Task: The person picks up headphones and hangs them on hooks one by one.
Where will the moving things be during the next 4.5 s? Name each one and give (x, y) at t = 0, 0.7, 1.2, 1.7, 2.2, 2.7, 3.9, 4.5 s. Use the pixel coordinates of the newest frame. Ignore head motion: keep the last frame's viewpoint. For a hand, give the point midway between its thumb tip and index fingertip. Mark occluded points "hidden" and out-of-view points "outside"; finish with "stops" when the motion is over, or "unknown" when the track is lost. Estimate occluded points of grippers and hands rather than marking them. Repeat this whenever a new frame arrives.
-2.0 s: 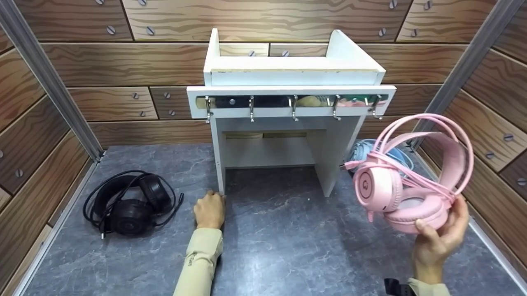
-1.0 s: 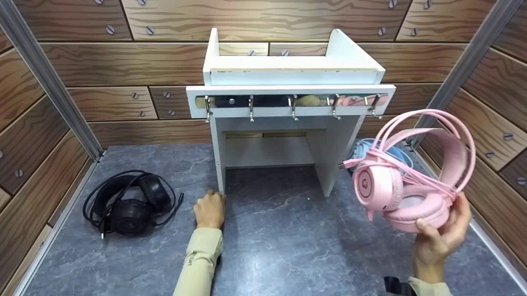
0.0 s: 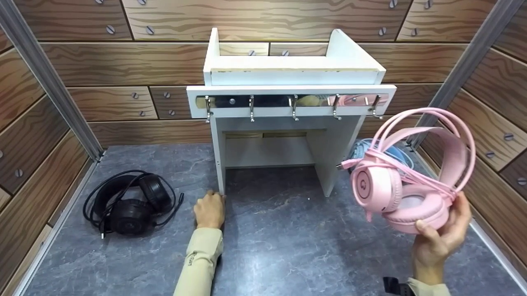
pink headphones: (413, 175) (411, 175) (408, 174) (408, 174) (400, 172) (389, 174) (372, 173) (366, 168)
right hand: (440, 209) (439, 208) (437, 207) (438, 207) (431, 205) (420, 205) (399, 201) (383, 193)

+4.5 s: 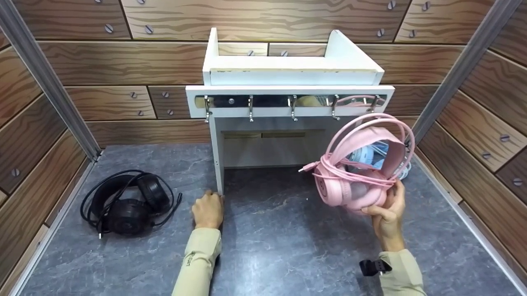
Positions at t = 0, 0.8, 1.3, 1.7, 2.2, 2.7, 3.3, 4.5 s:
right hand: (381, 193) (372, 185) (375, 184) (382, 182) (384, 184) (388, 184) (392, 181) (396, 182)

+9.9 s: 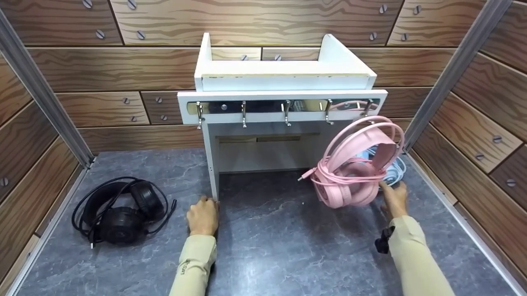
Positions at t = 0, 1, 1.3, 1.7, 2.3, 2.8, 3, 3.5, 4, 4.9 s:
light blue headphones: (370, 156) (370, 156) (370, 156) (372, 157) (374, 158) (379, 161) (379, 162) (389, 170) stops

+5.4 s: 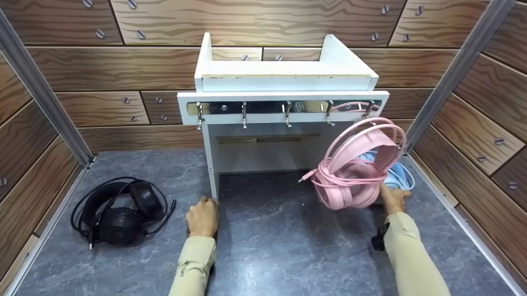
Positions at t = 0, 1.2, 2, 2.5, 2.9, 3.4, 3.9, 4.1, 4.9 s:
light blue headphones: (390, 173) (391, 173) (393, 171) (398, 170) (400, 169) (402, 169) stops
right hand: (398, 191) (397, 191) (399, 187) (408, 187) (409, 185) stops

